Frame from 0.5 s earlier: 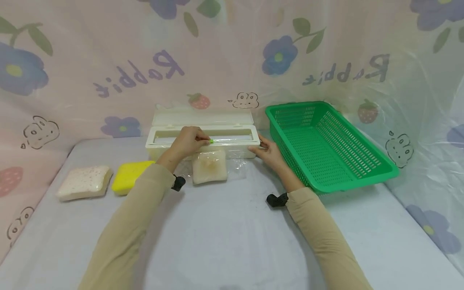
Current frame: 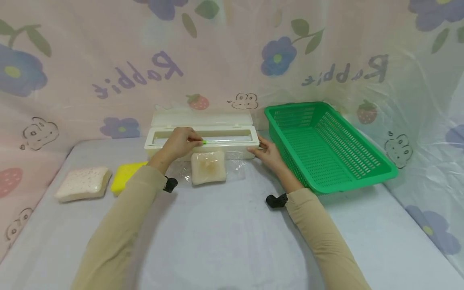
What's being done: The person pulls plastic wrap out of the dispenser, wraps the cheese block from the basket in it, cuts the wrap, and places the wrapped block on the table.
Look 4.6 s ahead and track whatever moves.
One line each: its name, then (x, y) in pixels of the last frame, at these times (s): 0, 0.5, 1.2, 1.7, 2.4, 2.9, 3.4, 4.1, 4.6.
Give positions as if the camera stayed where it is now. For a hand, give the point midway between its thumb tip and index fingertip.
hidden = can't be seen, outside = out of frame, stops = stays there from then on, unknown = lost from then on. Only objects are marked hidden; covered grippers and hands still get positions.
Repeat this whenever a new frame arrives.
small green slide cutter: (204, 143) (174, 143) (157, 143) (150, 143) stops
left hand: (205, 143) (176, 144) (156, 144) (147, 145) (149, 149) (181, 180) (196, 189) (201, 182) (198, 181)
right hand: (255, 141) (255, 141) (255, 140) (255, 142) (257, 142) (238, 147) (219, 151) (214, 156) (215, 165)

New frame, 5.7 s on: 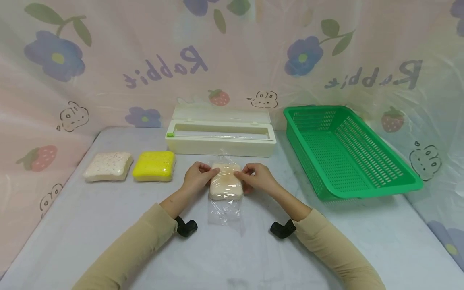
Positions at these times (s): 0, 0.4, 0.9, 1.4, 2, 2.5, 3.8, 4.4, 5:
left hand: (215, 170) (215, 166) (217, 161) (217, 160) (219, 160) (225, 166) (224, 168) (227, 179) (216, 176)
right hand: (240, 177) (237, 165) (233, 166) (231, 163) (236, 164) (236, 167) (237, 173) (239, 177) (245, 173)

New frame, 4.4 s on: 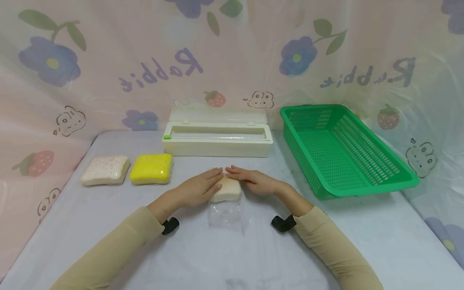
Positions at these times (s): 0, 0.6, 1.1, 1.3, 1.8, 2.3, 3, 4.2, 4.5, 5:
left hand: (224, 180) (213, 177) (216, 190) (219, 190) (221, 196) (218, 198) (218, 192) (222, 191) (220, 191) (219, 185)
right hand: (236, 178) (243, 173) (237, 185) (235, 187) (235, 189) (233, 187) (231, 184) (234, 181) (233, 186) (234, 178)

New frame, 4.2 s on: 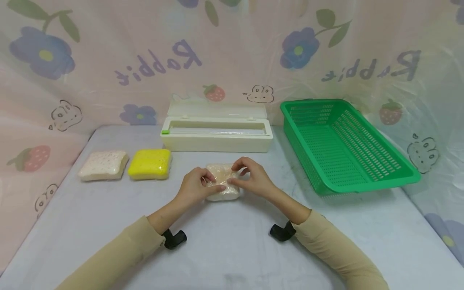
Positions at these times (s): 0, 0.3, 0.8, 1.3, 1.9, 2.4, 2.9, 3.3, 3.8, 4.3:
cream-white cheese block in plastic wrap: (223, 182) (222, 182) (223, 182) (224, 182) (222, 181) (223, 179) (224, 175) (222, 174) (218, 172) (210, 168)
left hand: (221, 187) (219, 188) (218, 182) (223, 189) (226, 196) (217, 188) (212, 173) (206, 166) (202, 162) (192, 160)
right hand: (233, 177) (233, 182) (233, 175) (230, 177) (232, 172) (234, 175) (234, 175) (233, 166) (232, 159) (227, 164)

